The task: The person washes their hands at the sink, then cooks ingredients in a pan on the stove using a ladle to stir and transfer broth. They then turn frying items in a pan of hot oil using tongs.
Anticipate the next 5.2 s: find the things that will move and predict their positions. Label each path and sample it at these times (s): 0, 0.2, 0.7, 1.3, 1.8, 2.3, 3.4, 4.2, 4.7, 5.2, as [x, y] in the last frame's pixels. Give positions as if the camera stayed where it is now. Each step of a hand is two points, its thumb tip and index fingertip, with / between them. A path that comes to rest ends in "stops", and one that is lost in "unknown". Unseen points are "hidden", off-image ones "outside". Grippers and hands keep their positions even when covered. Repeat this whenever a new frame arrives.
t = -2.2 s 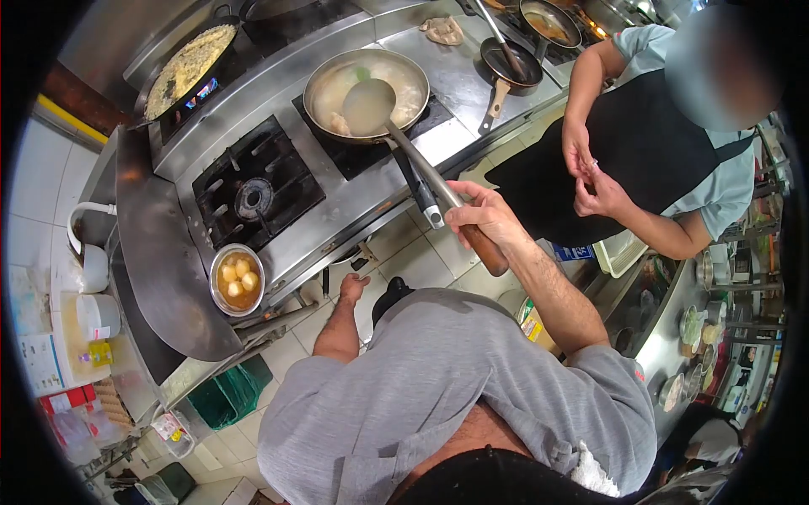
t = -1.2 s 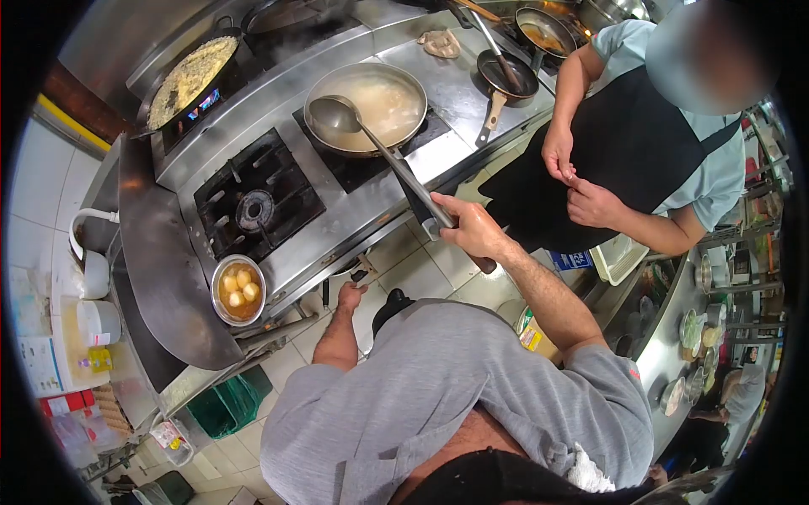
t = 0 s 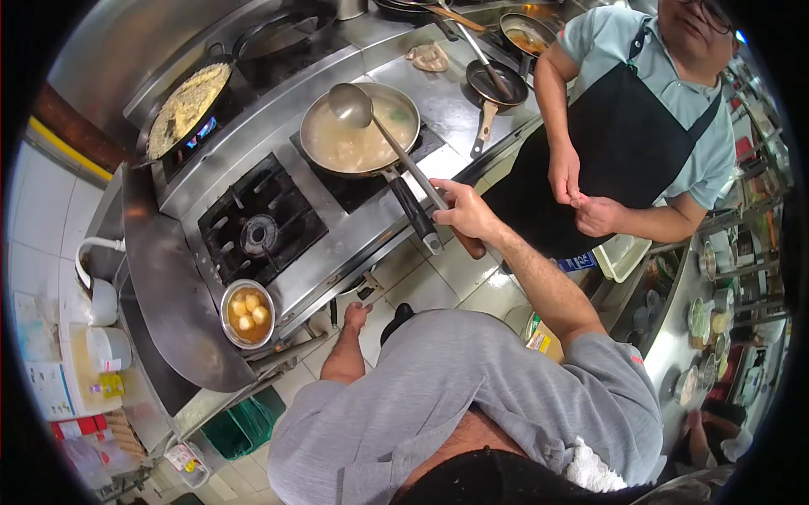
long steel ladle with wooden handle: [404, 158] [414, 144] [403, 162] [413, 170] stops
left hand: [373, 301]/[362, 301] [368, 302]/[361, 302] [372, 293]/[365, 290] [385, 334]/[377, 328] [353, 372]/[349, 371] [380, 384]/[392, 374] [383, 380]/[378, 370] [460, 310]/[450, 294] [497, 175]/[469, 169] [495, 139]/[477, 137]
right hand: [439, 212]/[433, 178] [450, 199]/[442, 166] [461, 213]/[456, 180] [621, 356]/[607, 342] [575, 418]/[564, 411] [465, 467]/[494, 462] [480, 425]/[491, 417] [523, 401]/[525, 397] [554, 336]/[555, 335] [584, 285]/[584, 283]

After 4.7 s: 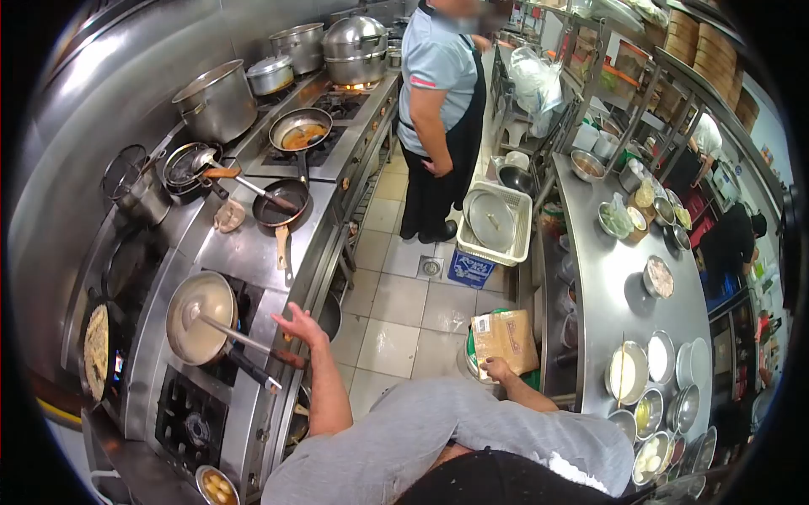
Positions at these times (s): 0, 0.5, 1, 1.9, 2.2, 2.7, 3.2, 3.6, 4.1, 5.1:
crumpled pinkish cloth: [229, 216] [229, 216] [229, 216] [232, 222] [235, 240] [256, 239] [251, 244] stops
left hand: [290, 299]/[273, 308] [281, 266]/[273, 272] [281, 254]/[278, 257] [236, 214]/[230, 213] [246, 221]/[240, 228] [271, 227]/[258, 237] [382, 296]/[372, 292] [352, 371]/[351, 376] [327, 401]/[327, 402] [351, 489]/[345, 493]
right hand: [480, 362]/[483, 360] [477, 300]/[479, 297] [466, 267]/[467, 267] [454, 259]/[459, 259] [456, 256]/[461, 253] [484, 283]/[486, 281] [486, 292]/[488, 289] [479, 313]/[484, 316] [440, 344]/[447, 336] [450, 398]/[451, 391]

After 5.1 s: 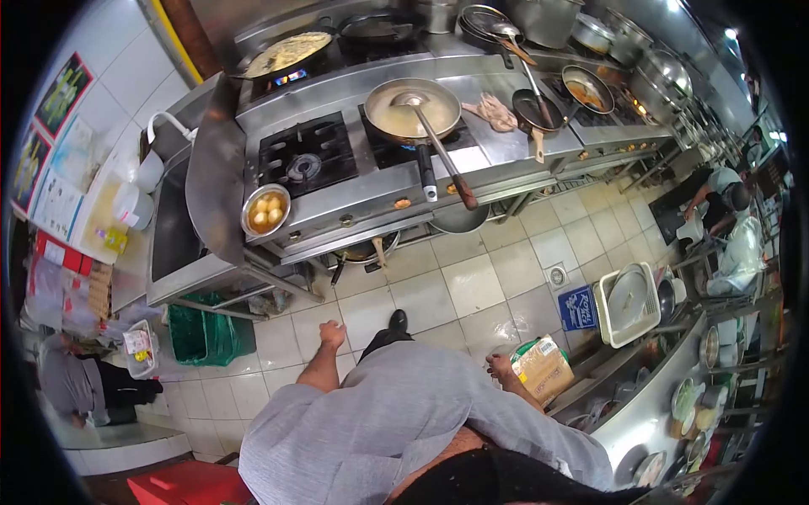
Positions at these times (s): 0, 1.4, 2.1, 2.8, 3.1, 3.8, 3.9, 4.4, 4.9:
small steel bowl of round food in brown broth: [265, 210] [265, 210] [265, 210] [270, 212] [269, 212] [317, 231] [337, 238] [467, 261] [520, 200]
left hand: [345, 323]/[337, 321] [176, 172]/[166, 175] [183, 192]/[173, 187] [246, 228]/[247, 225] [246, 228]/[245, 222] [287, 239]/[287, 233] [305, 245]/[305, 238] [438, 262]/[439, 255] [499, 203]/[496, 196]
right hand: [485, 355]/[490, 352] [439, 355]/[448, 356] [292, 219]/[295, 219] [290, 192]/[291, 193] [287, 192]/[286, 193] [344, 225]/[341, 223] [364, 235]/[362, 232] [502, 267]/[499, 265] [551, 203]/[549, 200]

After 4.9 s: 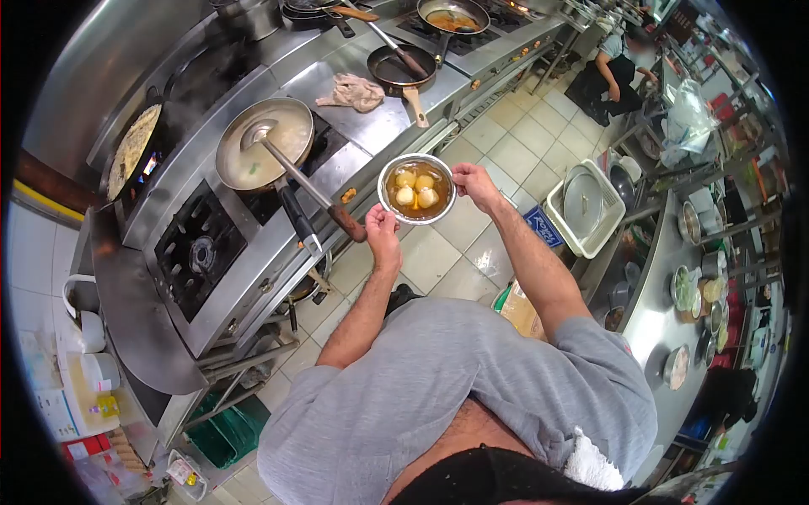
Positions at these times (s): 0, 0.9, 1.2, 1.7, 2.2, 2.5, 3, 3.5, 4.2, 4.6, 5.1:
small steel bowl of round food in brown broth: [416, 188] [370, 127] [370, 122] stops
left hand: [392, 209]/[386, 201] [368, 145]/[358, 147] [372, 138]/[362, 142] [373, 132]/[366, 136] [399, 194]/[395, 197] [384, 365]/[397, 371] [344, 419]/[348, 420] outside unknown
right hand: [454, 175]/[450, 173] [384, 98]/[383, 103] [383, 95]/[377, 97] [386, 89]/[381, 91] [409, 62]/[402, 58] [412, 66]/[405, 61] [219, 417]/[209, 412] [230, 499]/[229, 498] outside outside outside

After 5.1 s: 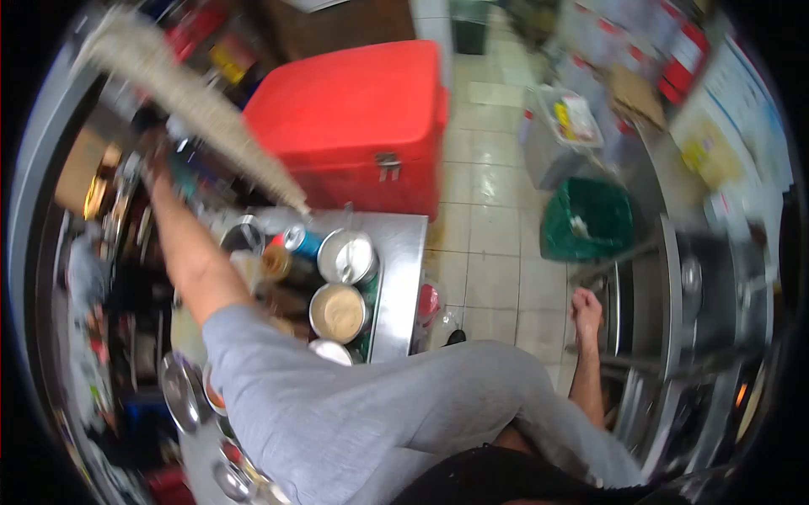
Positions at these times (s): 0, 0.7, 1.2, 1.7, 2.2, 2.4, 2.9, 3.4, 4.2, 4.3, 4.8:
steel tongs with turquoise grips: [181, 170] hidden hidden [714, 444] hidden hidden hidden hidden hidden hidden hidden

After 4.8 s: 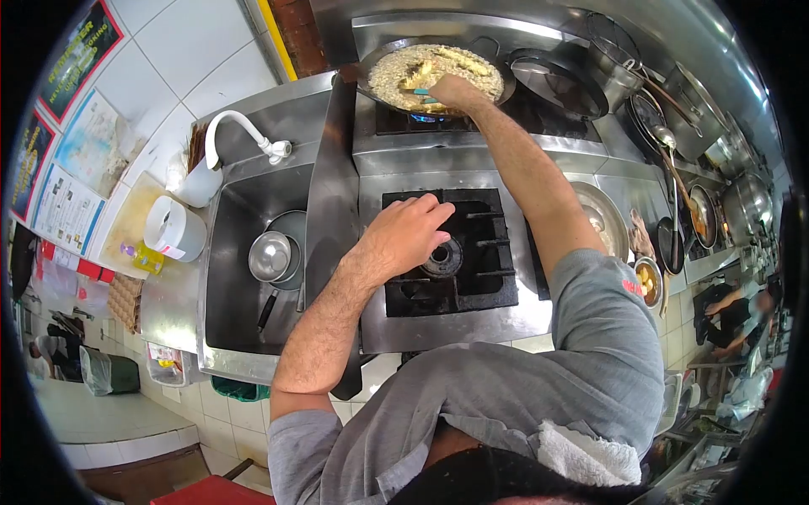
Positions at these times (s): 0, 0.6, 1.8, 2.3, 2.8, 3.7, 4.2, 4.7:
steel tongs with turquoise grips: [425, 93] [452, 81] hidden [435, 65] [436, 88] [477, 62] [475, 65] [473, 49]
battered fried shrimp: [418, 78] [396, 71] [396, 71] [396, 71] [402, 82] [416, 85] stops
battered fried shrimp: [463, 61] [463, 61] [463, 61] [463, 61] [463, 61] [463, 60] [460, 62] [469, 45]
right hand: [434, 88]/[441, 89] [461, 77]/[470, 86] [433, 76]/[436, 72] [447, 67]/[459, 61] [449, 87]/[469, 91] [484, 57]/[483, 65] [475, 62]/[476, 63] [477, 54]/[480, 59]

